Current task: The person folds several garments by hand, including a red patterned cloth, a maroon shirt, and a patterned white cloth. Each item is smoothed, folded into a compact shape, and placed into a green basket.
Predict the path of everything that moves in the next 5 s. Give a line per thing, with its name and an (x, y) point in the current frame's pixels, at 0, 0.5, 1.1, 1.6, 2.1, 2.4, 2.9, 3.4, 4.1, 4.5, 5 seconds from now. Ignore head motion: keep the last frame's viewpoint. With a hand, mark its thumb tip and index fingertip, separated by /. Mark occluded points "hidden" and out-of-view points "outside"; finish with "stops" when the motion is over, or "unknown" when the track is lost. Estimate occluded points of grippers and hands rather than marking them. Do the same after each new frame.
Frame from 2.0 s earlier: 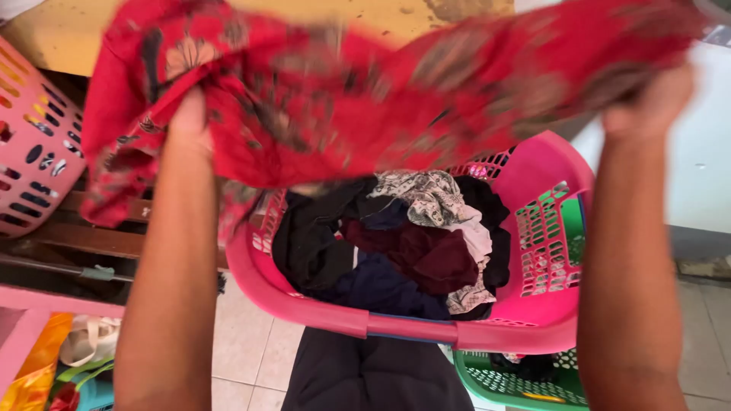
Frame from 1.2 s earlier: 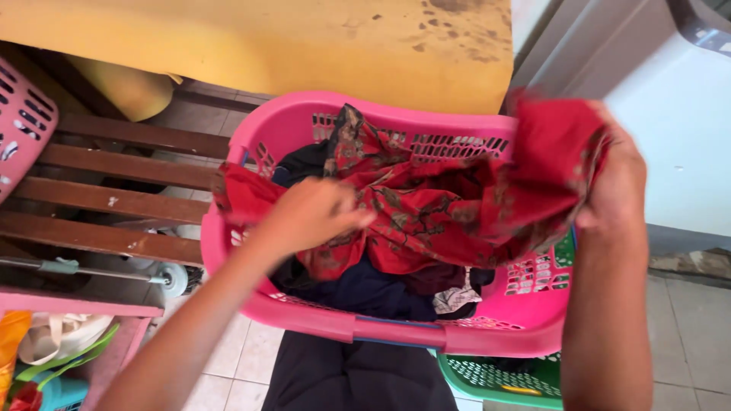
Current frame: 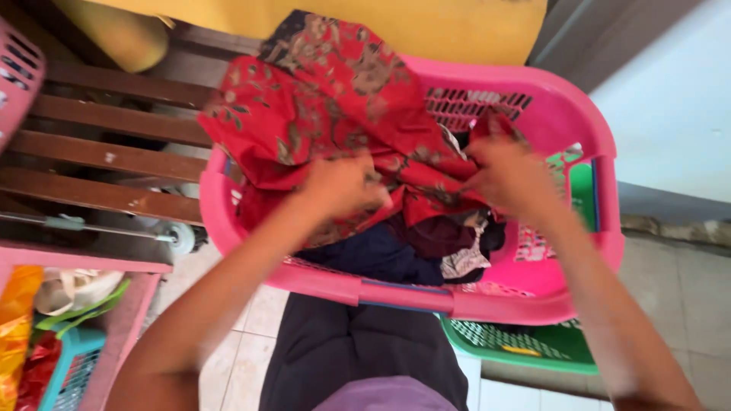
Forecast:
red floral patterned shirt: (348, 143) (375, 145) (438, 145) (383, 144) (362, 144) (365, 157) (364, 179) (366, 191) (364, 191) (371, 187) (374, 187)
left hand: (378, 199)/(362, 179) (336, 98)/(343, 81) (277, 141)/(293, 73) unknown
right hand: (480, 190)/(481, 162) (567, 130)/(555, 128) (620, 89)/(656, 21) unknown

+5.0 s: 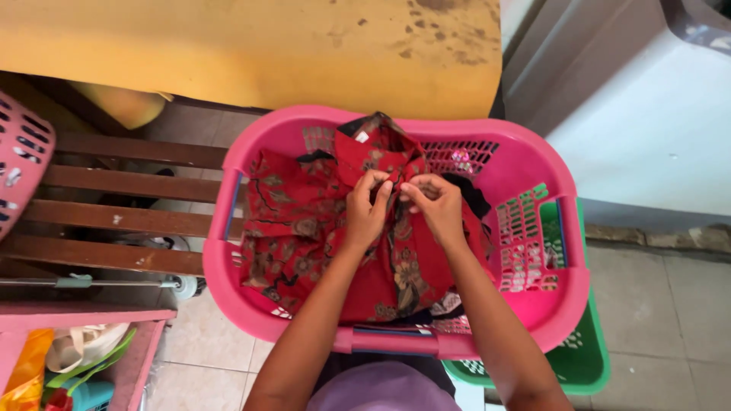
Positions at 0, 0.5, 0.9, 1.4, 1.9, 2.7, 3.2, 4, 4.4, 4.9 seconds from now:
red floral patterned shirt: (360, 226) (373, 190) (366, 99) (381, 149) (382, 150) (384, 149) (383, 146) (391, 150) (386, 154) (381, 152)
left hand: (387, 180)/(384, 177) (404, 118)/(402, 110) (431, 141)/(415, 121) (391, 180)/(387, 172) (398, 187)/(401, 181) (400, 188)/(397, 182) (394, 185)/(387, 178) (419, 206)/(411, 184) (407, 185)/(408, 166) (400, 183)/(409, 168)
right hand: (406, 183)/(408, 181) (453, 92)/(455, 91) (456, 116)/(469, 109) (420, 173)/(422, 170) (426, 176)/(421, 176) (408, 181)/(411, 178) (409, 180)/(407, 182) (470, 164)/(468, 162) (411, 180)/(426, 173) (422, 175)/(427, 170)

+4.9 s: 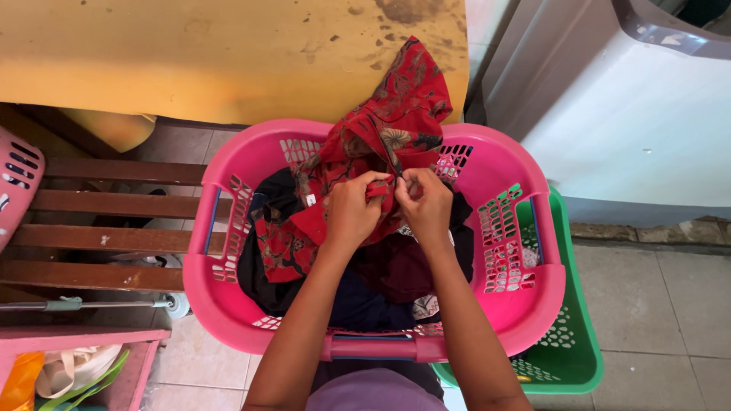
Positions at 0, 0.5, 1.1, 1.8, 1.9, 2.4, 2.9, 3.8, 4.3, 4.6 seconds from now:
left hand: (380, 192)/(387, 176) (393, 195)/(386, 174) (389, 194)/(375, 192) (384, 188)/(369, 189) (383, 189)/(368, 191) (370, 191)/(374, 178) (373, 201)/(371, 187) (381, 204)/(374, 183) (377, 201)/(364, 195) (377, 191)/(360, 188)
right hand: (401, 182)/(406, 177) (407, 182)/(402, 180) (397, 190)/(394, 187) (390, 184)/(389, 180) (391, 185)/(389, 181) (392, 186)/(392, 186) (390, 192)/(388, 189) (390, 193)/(385, 191) (385, 193)/(382, 194) (383, 199)/(385, 193)

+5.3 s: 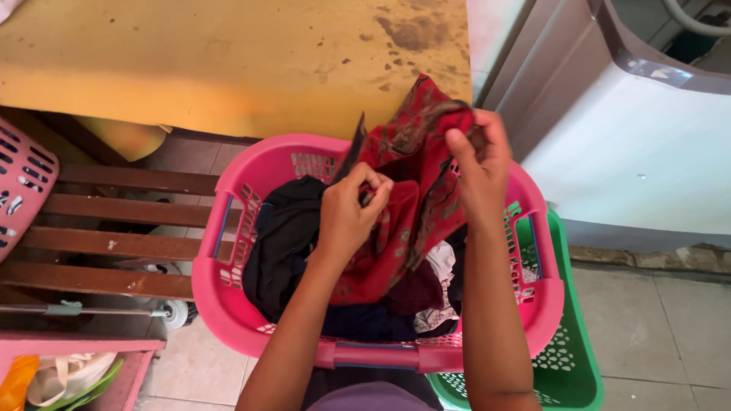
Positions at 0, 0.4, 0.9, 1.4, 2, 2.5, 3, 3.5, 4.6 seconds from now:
red floral patterned shirt: (405, 194) (395, 205) (389, 205) (392, 201) (391, 200) (390, 202) (390, 203) (391, 201) (427, 213)
left hand: (395, 190)/(379, 193) (371, 196)/(365, 202) (375, 213)/(358, 208) (385, 210)/(372, 204) (381, 202)/(369, 191) (383, 203)/(370, 193) (376, 196)/(364, 189) (388, 208)/(377, 195) (410, 178)/(402, 175)
right hand: (445, 133)/(458, 115) (381, 198)/(394, 185) (382, 205)/(382, 196) (391, 189)/(395, 184) (398, 194)/(396, 197) (389, 197)/(396, 191) (386, 197)/(392, 198) (392, 199)/(392, 203) (449, 124)/(464, 116)

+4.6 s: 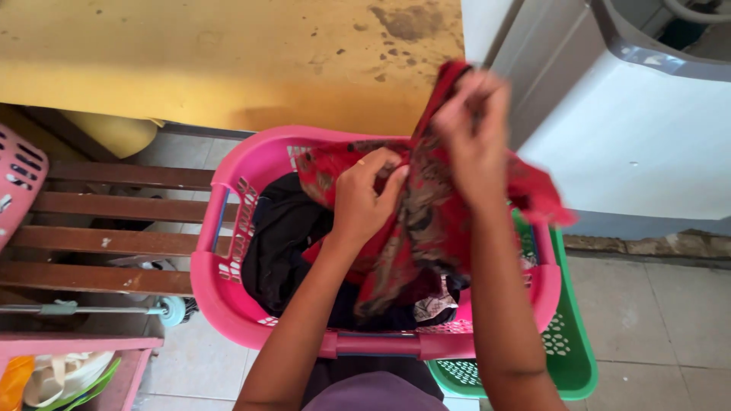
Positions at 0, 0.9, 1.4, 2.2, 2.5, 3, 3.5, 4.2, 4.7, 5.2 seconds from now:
red floral patterned shirt: (423, 205) (391, 218) (389, 221) (396, 224) (410, 202) (385, 234) stops
left hand: (404, 170)/(396, 166) (370, 212)/(364, 213) (378, 204)/(374, 202) (353, 185)/(347, 182) (380, 183)/(351, 134) (402, 208)/(383, 194) (375, 214)/(373, 204) (379, 211)/(373, 209) (389, 214)/(378, 201) (390, 219)/(385, 209)
right hand: (445, 112)/(460, 104) (377, 210)/(383, 201) (392, 207)/(394, 211) (436, 171)/(436, 178) (498, 94)/(482, 105) (391, 133)/(413, 117) (387, 205)/(391, 200) (385, 203)/(387, 196) (397, 205)/(398, 203) (401, 199)/(401, 206)

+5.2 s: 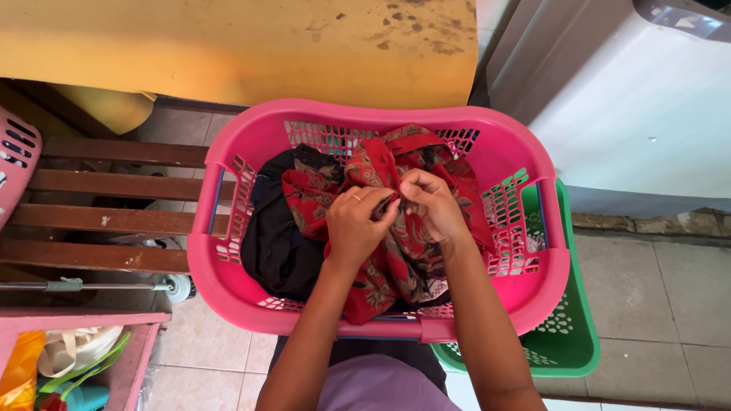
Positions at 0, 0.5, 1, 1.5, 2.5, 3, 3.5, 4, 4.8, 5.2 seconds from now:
red floral patterned shirt: (388, 215) (366, 195) (376, 216) (401, 224) (351, 125) (402, 182) (369, 199) (344, 205) (362, 241) (344, 232)
left hand: (396, 203)/(390, 194) (192, 114)/(183, 108) (259, 211)/(245, 194) (311, 190)/(283, 157) (152, 189)/(161, 175) (359, 208)/(314, 151) (296, 165)/(306, 119) (264, 155)/(256, 119) (353, 210)/(303, 143) (288, 160)/(308, 149)
right hand: (407, 184)/(406, 191) (537, 112)/(519, 115) (494, 181)/(515, 142) (414, 313)/(417, 314) (500, 16)/(498, 6) (486, 48)/(480, 61) (529, 76)/(522, 44) (429, 113)/(413, 98) (378, 124)/(379, 126) (352, 223)/(349, 211)

